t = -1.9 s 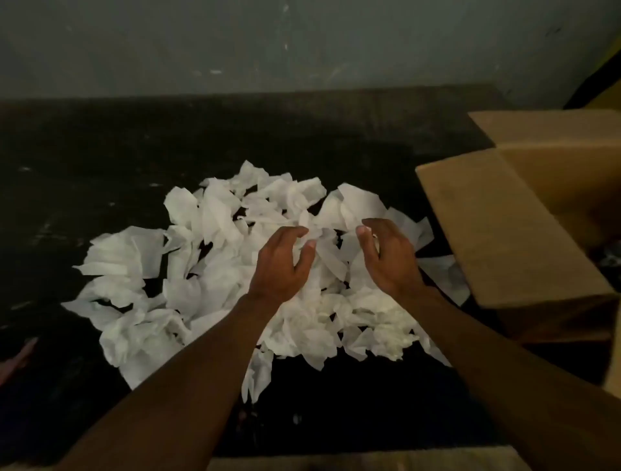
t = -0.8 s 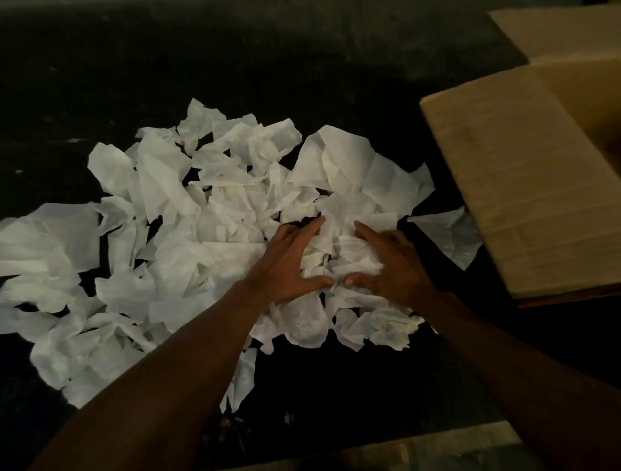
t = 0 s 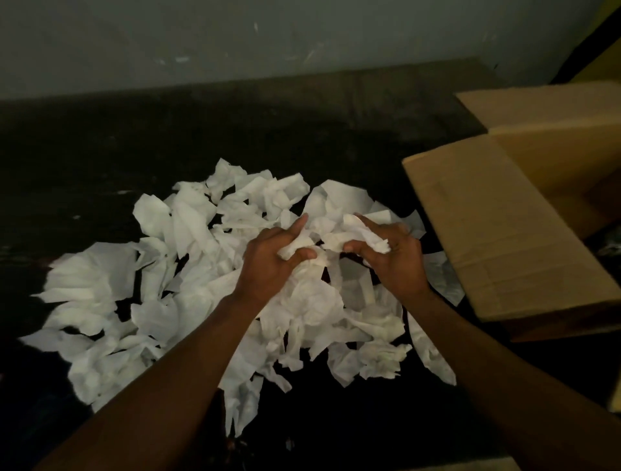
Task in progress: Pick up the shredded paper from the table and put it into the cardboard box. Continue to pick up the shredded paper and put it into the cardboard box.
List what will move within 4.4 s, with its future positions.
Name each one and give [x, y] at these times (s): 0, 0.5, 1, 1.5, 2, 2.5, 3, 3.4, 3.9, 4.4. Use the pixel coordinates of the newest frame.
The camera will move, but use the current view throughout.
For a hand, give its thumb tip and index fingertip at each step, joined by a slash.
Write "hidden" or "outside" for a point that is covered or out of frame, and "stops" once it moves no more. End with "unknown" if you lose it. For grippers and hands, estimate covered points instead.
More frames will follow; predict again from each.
first bunch of white shredded paper: [328, 254] [325, 196] outside outside [602, 191] [572, 199] [552, 223] [552, 223] [552, 223] hidden
left hand: [317, 250]/[303, 213] [306, 181]/[282, 111] outside outside [591, 180]/[561, 151] [586, 185]/[533, 162] [579, 165]/[560, 147] outside/[614, 107] [466, 235]/[405, 193] [201, 426]/[155, 381]
right hand: [345, 242]/[357, 214] [373, 178]/[387, 127] outside outside outside [604, 192]/[591, 174] outside/[620, 154] outside [504, 192]/[491, 124] [259, 379]/[263, 309]

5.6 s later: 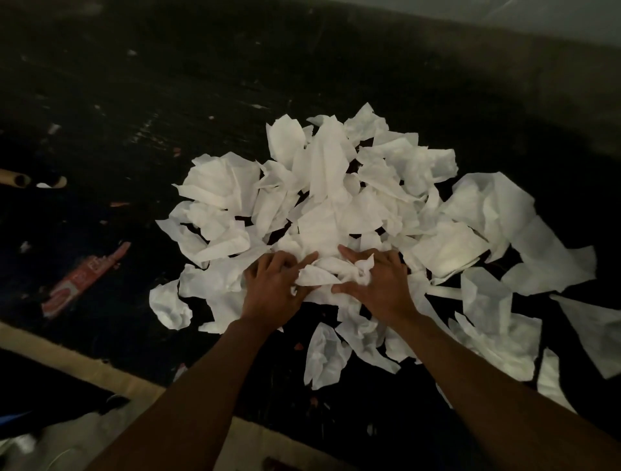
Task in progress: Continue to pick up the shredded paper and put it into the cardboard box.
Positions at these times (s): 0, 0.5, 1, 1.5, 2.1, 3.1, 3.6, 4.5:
second bunch of white shredded paper: [328, 273] [332, 265] [342, 265] [345, 247] [389, 153] outside outside outside
left hand: [313, 281]/[314, 254] [315, 290]/[295, 232] [316, 275]/[310, 234] [316, 248]/[308, 233] [306, 161]/[293, 145] outside outside outside
right hand: [329, 284]/[340, 247] [348, 271]/[366, 263] [359, 276]/[380, 265] [382, 251]/[389, 235] [450, 169]/[504, 162] unknown

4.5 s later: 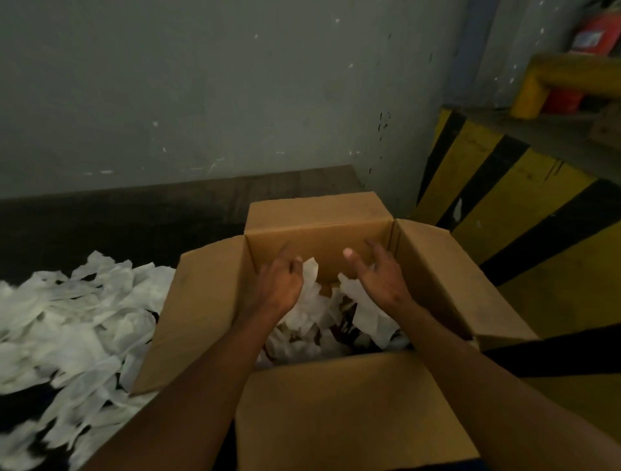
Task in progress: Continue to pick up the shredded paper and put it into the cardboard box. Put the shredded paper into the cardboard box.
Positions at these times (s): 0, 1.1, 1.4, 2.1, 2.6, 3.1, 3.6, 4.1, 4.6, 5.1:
left hand: [295, 253]/[288, 238] outside outside outside outside outside outside outside outside outside
right hand: [346, 248]/[365, 235] outside/[26, 281] outside outside outside outside outside outside outside outside

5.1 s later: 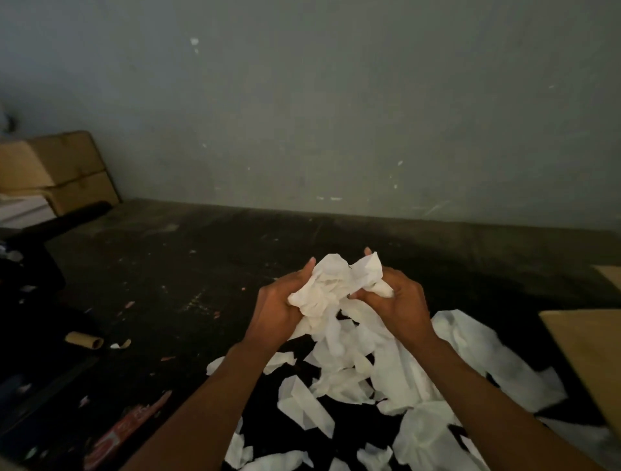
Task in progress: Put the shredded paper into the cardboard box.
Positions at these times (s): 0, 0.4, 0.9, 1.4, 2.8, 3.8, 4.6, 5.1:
third bunch of white shredded paper: [336, 285] [475, 305] outside outside outside outside hidden hidden
fourth bunch of white shredded paper: [427, 437] [427, 437] [427, 437] [427, 437] [427, 437] [427, 437] outside outside
left hand: [317, 291]/[309, 258] [437, 307]/[424, 275] outside outside outside outside/[434, 422] outside/[479, 426] outside/[472, 435]
right hand: [351, 288]/[357, 265] [503, 319]/[529, 288] outside outside outside outside/[528, 451] outside/[530, 440] outside/[531, 436]

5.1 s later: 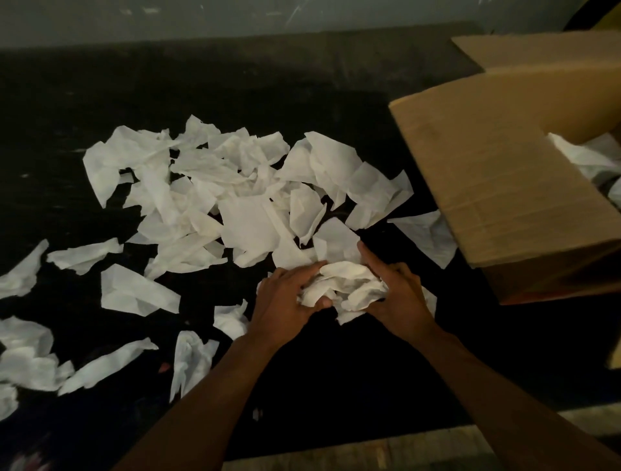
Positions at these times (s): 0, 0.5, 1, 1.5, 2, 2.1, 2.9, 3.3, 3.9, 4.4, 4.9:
fourth bunch of white shredded paper: [343, 288] [341, 278] [313, 200] [396, 16] outside outside [568, 158] [529, 169] [529, 169] hidden hidden
left hand: [332, 299]/[323, 257] [331, 287]/[323, 247] [273, 193]/[267, 155] outside outside outside outside outside [331, 116]/[318, 109] [287, 167]/[282, 146] [336, 189]/[333, 152]
right hand: [365, 298]/[372, 238] [360, 284]/[351, 246] [316, 202]/[320, 177] outside outside outside outside outside [426, 114]/[432, 34] [340, 172]/[372, 154] [346, 192]/[386, 161]

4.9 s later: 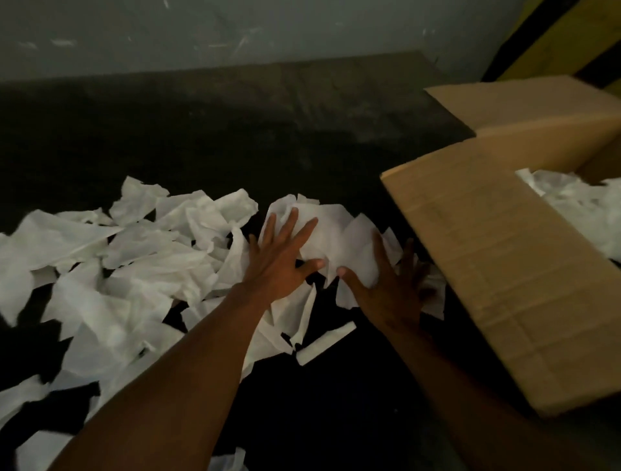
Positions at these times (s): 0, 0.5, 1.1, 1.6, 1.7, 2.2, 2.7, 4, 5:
fifth bunch of white shredded paper: [335, 246] [311, 251] [304, 267] [304, 274] [305, 272] [291, 214] outside outside outside
left hand: [323, 260]/[313, 217] [282, 245]/[276, 235] [294, 310]/[272, 220] [278, 284]/[287, 248] [280, 283]/[286, 246] [275, 230]/[262, 161] [475, 63]/outside outside/[589, 141] [544, 188]/[484, 142]
right hand: [337, 270]/[376, 228] [319, 288]/[326, 262] [302, 303]/[326, 228] [313, 288]/[313, 251] [312, 285]/[314, 248] [301, 215]/[303, 190] [586, 13]/outside outside outside/[596, 94]

